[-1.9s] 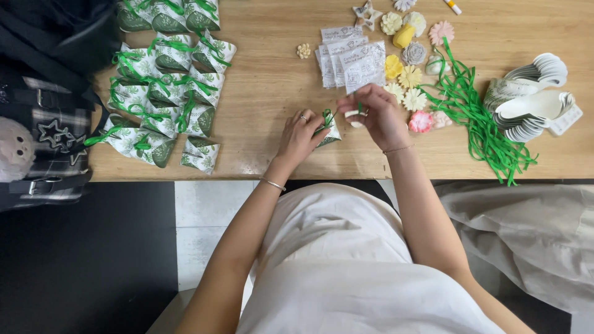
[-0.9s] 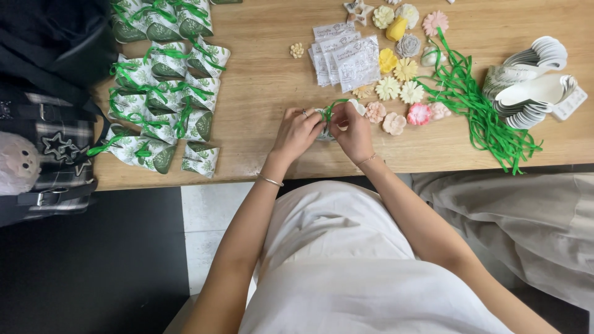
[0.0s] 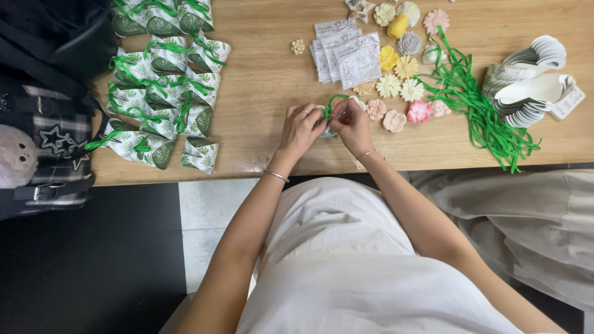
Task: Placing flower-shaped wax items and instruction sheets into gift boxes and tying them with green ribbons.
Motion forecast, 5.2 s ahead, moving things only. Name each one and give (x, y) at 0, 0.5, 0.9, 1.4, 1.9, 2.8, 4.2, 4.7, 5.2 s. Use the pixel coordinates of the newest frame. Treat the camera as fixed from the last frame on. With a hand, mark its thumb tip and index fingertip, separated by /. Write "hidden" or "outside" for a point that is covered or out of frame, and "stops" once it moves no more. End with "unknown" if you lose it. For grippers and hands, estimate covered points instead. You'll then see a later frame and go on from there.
green and white paper gift box: (328, 128) (327, 129) (327, 128) (327, 129) (328, 132) (327, 133) (321, 132) (331, 122) (362, 117)
green ribbon: (330, 107) (330, 108) (332, 108) (331, 108) (336, 109) (333, 113) (326, 124) (336, 117) (368, 151)
left hand: (325, 122)/(320, 118) (325, 124)/(323, 112) (326, 124)/(324, 118) (327, 119)/(320, 115) (328, 121)/(328, 116) (332, 127)/(326, 122) (325, 122)/(321, 117) (341, 132)/(329, 122) (368, 143)/(371, 129)
right hand: (332, 122)/(337, 114) (331, 123)/(336, 114) (332, 123)/(336, 114) (332, 122)/(337, 114) (333, 123)/(340, 113) (338, 124)/(343, 112) (333, 124)/(336, 115) (342, 117)/(349, 107) (364, 144)/(369, 129)

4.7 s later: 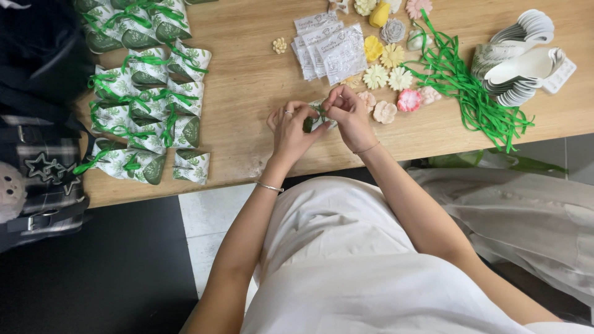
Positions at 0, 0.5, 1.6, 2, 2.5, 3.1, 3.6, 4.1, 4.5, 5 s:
green and white paper gift box: (317, 118) (344, 109) (347, 120) (325, 121) (323, 128) (328, 125) (334, 125) (318, 129) stops
green ribbon: (321, 112) (355, 143) hidden hidden hidden hidden hidden hidden hidden hidden
left hand: (328, 126)/(315, 118) (354, 135)/(356, 120) (339, 126)/(329, 103) (335, 144)/(317, 105) (331, 144)/(320, 111) (337, 144)/(330, 98) (338, 141)/(330, 100) (319, 149)/(312, 114) (314, 130)/(306, 117) (317, 128)/(309, 126)
right hand: (327, 111)/(332, 101) (350, 136)/(353, 120) (375, 128)/(381, 104) (324, 136)/(321, 110) (324, 134)/(324, 107) (332, 125)/(334, 111) (350, 121)/(341, 107) (330, 124)/(329, 122) (324, 122)/(325, 127) (326, 122)/(327, 119)

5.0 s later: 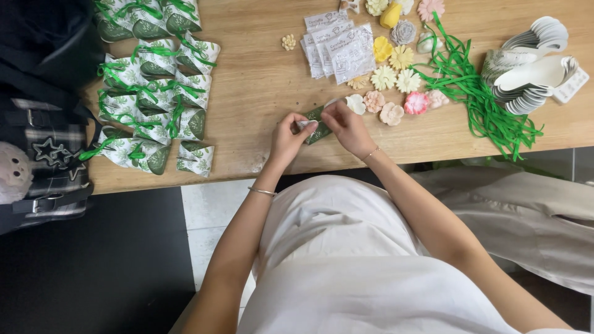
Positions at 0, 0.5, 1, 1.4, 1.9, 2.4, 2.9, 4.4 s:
green and white paper gift box: (316, 124) (314, 129) (311, 125) (330, 135) stops
printed instruction sheet: hidden (316, 131) (311, 138) (314, 112) (325, 93) (337, 98) (327, 81) (293, 86)
cream wax flower: hidden hidden (313, 137) (319, 109) (329, 89) (335, 101) (322, 87) (391, 61)
left hand: (316, 124)/(308, 123) (303, 141)/(299, 103) (315, 152)/(290, 108) (326, 120)/(304, 78) (315, 71)/(327, 69) (346, 109)/(339, 84) (329, 89)/(323, 73) (280, 90)/(270, 82)
right hand: (325, 119)/(327, 116) (315, 146)/(324, 109) (314, 152)/(322, 121) (319, 120)/(332, 102) (350, 91)/(348, 67) (355, 82)/(356, 66) (348, 103)/(350, 83) (404, 70)/(400, 65)

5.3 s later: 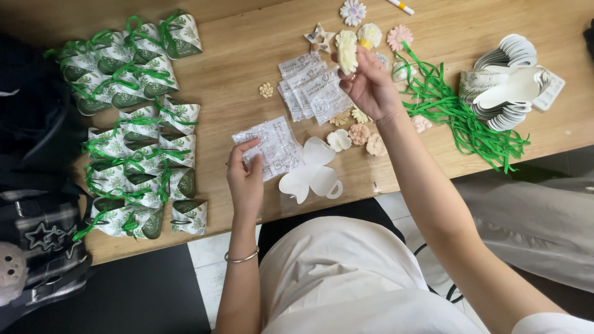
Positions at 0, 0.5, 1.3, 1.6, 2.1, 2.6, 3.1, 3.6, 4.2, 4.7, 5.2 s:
printed instruction sheet: (269, 148) (270, 150) (272, 157) (273, 158) (277, 146) (280, 119) (308, 170) (326, 115) (311, 84) (298, 80) (299, 90)
cream wax flower: (346, 51) (359, 64) (392, 99) (349, 72) (364, 46) (338, 64) stops
left hand: (259, 155)/(257, 143) (260, 159)/(258, 147) (261, 165)/(259, 153) (263, 165)/(261, 153) (269, 157)/(261, 138) (280, 143)/(261, 122) (299, 156)/(272, 127) (305, 110)/(306, 113) (277, 171)/(252, 154) (282, 180)/(271, 147) (275, 170)/(277, 174)
right hand: (362, 57)/(350, 47) (361, 86)/(343, 53) (383, 77)/(377, 68) (365, 79)/(353, 50) (364, 48)/(373, 40) (346, 54)/(360, 44) (311, 152)/(306, 150) (341, 90)/(345, 95) (306, 100)/(316, 77) (266, 105)/(290, 76) (329, 193)/(331, 138)

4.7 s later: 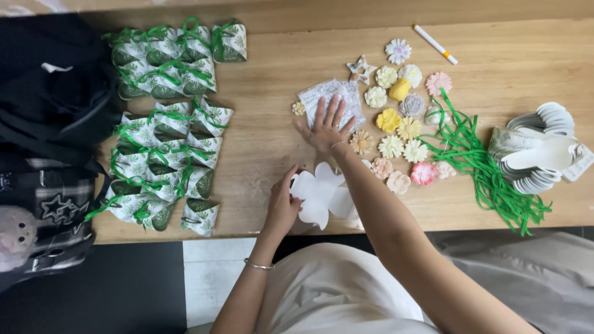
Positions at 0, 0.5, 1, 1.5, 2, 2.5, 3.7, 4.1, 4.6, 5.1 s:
green and white paper gift box: (320, 195) (335, 212) (420, 170) outside (550, 149) (525, 156) hidden hidden hidden hidden
green and white paper gift box: (212, 118) (212, 118) (212, 118) (212, 118) (212, 118) (212, 118) (227, 111) (298, 185) (301, 183) (301, 179)
green ribbon: (210, 116) (210, 116) (210, 116) (210, 116) (210, 116) (210, 116) (223, 107) (299, 179) (303, 186) (300, 173)
left hand: (297, 200)/(294, 167) (295, 191)/(295, 194) (331, 168)/(342, 156) (327, 195)/(331, 189) (322, 197)/(324, 193) (319, 201)/(321, 196) (208, 107)/(209, 101) (292, 180)/(290, 173) (282, 188)/(283, 187) (304, 203)/(284, 155)
right hand: (296, 123)/(324, 98) (348, 230)/(362, 178) (427, 235)/(421, 216) (544, 170)/(544, 154) (525, 152)/(538, 145) (563, 133)/(543, 152) (292, 211)/(290, 200) (304, 189)/(301, 161) (303, 192)/(300, 178) (309, 189)/(303, 175)

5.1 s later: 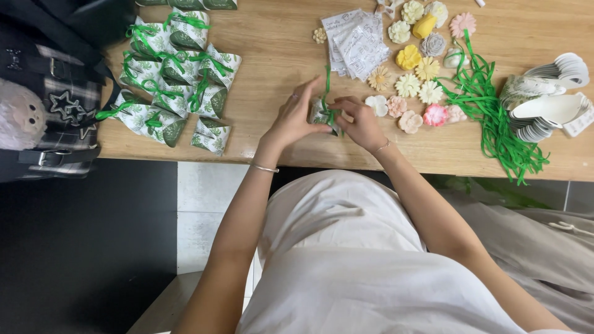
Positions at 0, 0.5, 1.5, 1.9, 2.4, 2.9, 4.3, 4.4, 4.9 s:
green and white paper gift box: (324, 115) (339, 118) (343, 128) (319, 114) (319, 114) (319, 114) (324, 112) stops
green ribbon: (328, 104) (342, 90) (367, 96) (387, 127) (434, 141) (539, 121) hidden hidden hidden
left hand: (331, 130)/(319, 76) (341, 117)/(330, 113) (350, 133)/(324, 105) (371, 138)/(353, 83) (416, 133)/(426, 129) (488, 81)/(500, 64) (322, 118)/(320, 116) (322, 118)/(320, 116) (328, 114)/(328, 113)
right hand: (335, 121)/(331, 106) (362, 92)/(366, 81) (396, 74)/(389, 81) (395, 108)/(395, 108) (465, 128)/(470, 123) (561, 151)/(563, 151) (333, 114)/(332, 108) (334, 117)/(333, 110) (336, 112)/(337, 96)

